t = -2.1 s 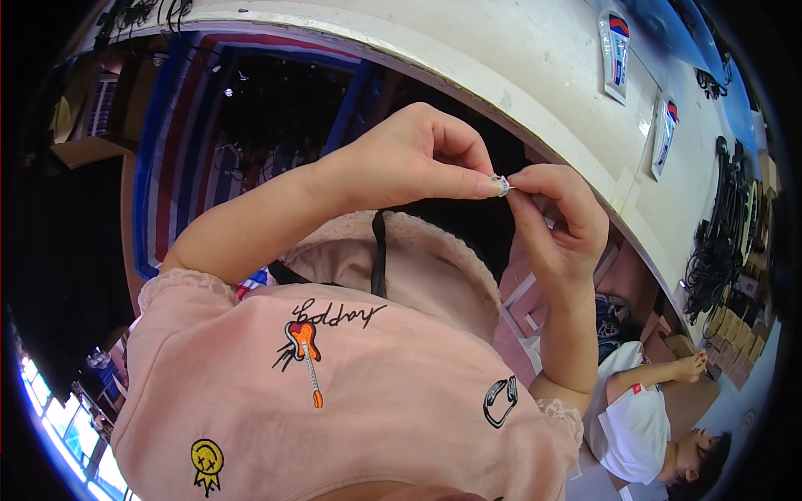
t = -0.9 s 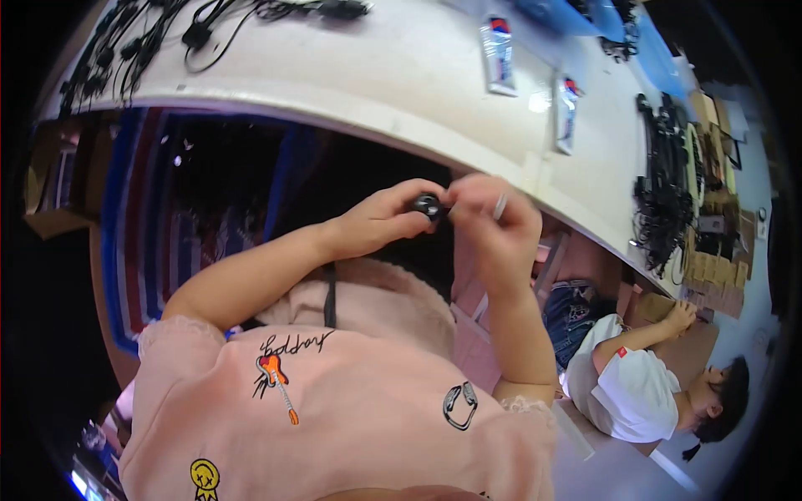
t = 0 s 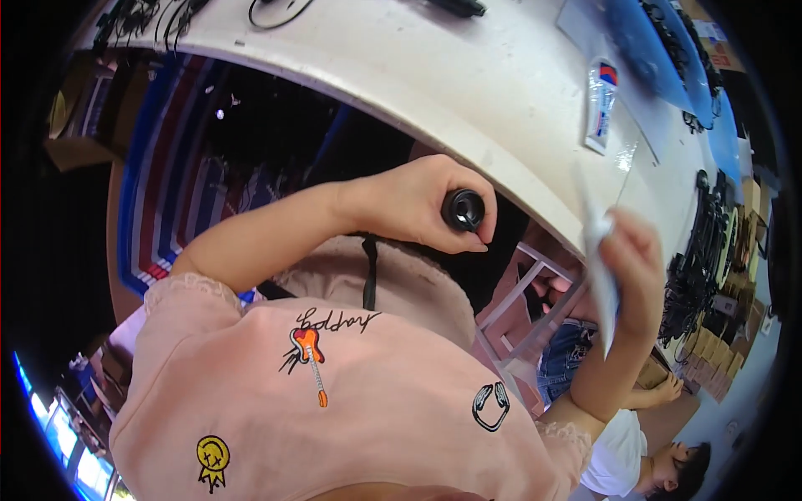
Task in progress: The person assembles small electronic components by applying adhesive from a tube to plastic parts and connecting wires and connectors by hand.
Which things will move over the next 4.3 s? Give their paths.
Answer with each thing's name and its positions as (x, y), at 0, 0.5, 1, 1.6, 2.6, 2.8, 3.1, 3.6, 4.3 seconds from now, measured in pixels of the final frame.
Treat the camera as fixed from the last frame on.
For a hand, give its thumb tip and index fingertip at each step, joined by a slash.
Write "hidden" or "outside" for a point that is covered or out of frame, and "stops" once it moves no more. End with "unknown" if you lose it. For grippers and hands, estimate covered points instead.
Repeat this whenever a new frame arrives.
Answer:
black lamp head with wired LED: (464, 210) (458, 247) (459, 244) (496, 228) (492, 209) (489, 194) (479, 191) (455, 236) (449, 253)
white adhesive tube: (601, 269) (528, 332) (519, 341) (564, 316) (647, 174) stops
left hand: (475, 253)/(478, 241) (448, 286)/(464, 281) (449, 278)/(463, 269) (505, 286)/(516, 250) (487, 260)/(527, 198) (495, 264)/(539, 192) (489, 260)/(529, 196) (455, 287)/(485, 262) (441, 266)/(461, 276)
right hand: (605, 224)/(595, 245) (506, 297)/(503, 316) (502, 286)/(500, 316) (571, 290)/(550, 302) (458, 270)/(470, 232) (404, 231)/(405, 204) (405, 227)/(403, 217) (415, 237)/(409, 231) (419, 241)/(416, 235)

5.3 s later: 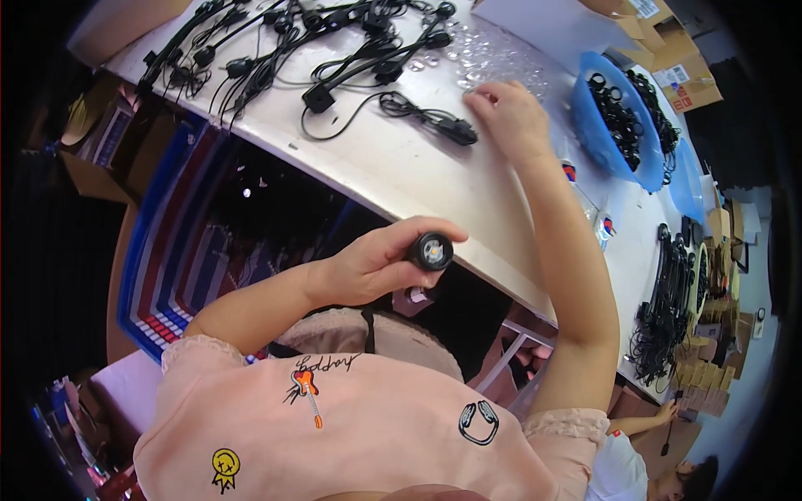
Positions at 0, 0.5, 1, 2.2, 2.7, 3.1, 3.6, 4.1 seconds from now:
black lamp head with wired LED: (431, 252) (458, 255) (472, 280) (462, 293) (457, 270) (475, 295) (501, 326) (499, 329)
clear plastic lens: hidden (467, 254) (475, 281) (467, 294) (463, 269) hidden hidden hidden
black ring cap: hidden hidden hidden (493, 217) (500, 222) (492, 297) (518, 328) (516, 334)
left hand: (430, 281)/(458, 241) (451, 286)/(463, 266) (460, 307)/(484, 288) (449, 321)/(473, 296) (443, 292)/(467, 274) (472, 308)/(482, 302) (496, 340)/(505, 322) (495, 346)/(502, 331)
right hand: (475, 100)/(483, 94) (479, 266)/(479, 236) (629, 181)/(628, 162) (511, 212)/(511, 221) (498, 234)/(500, 201) (497, 316)/(499, 277) (510, 347)/(520, 309) (515, 348)/(526, 315)

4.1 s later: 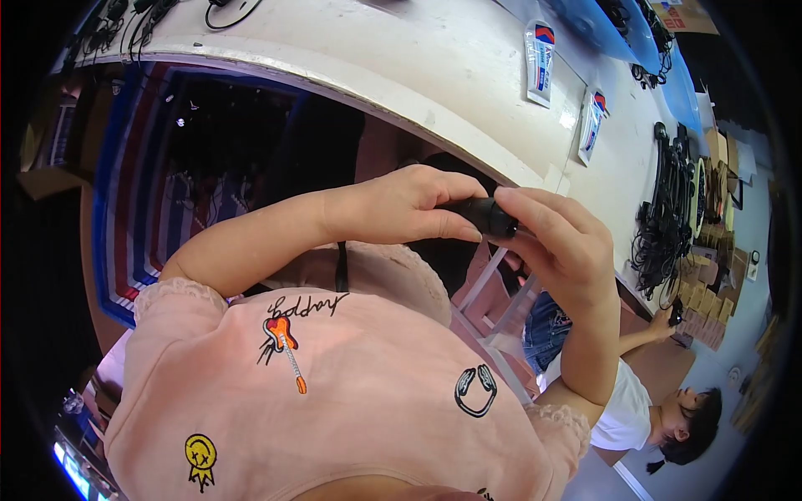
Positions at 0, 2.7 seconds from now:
left hand: (475, 238)/(482, 220) (494, 138)/(513, 129)

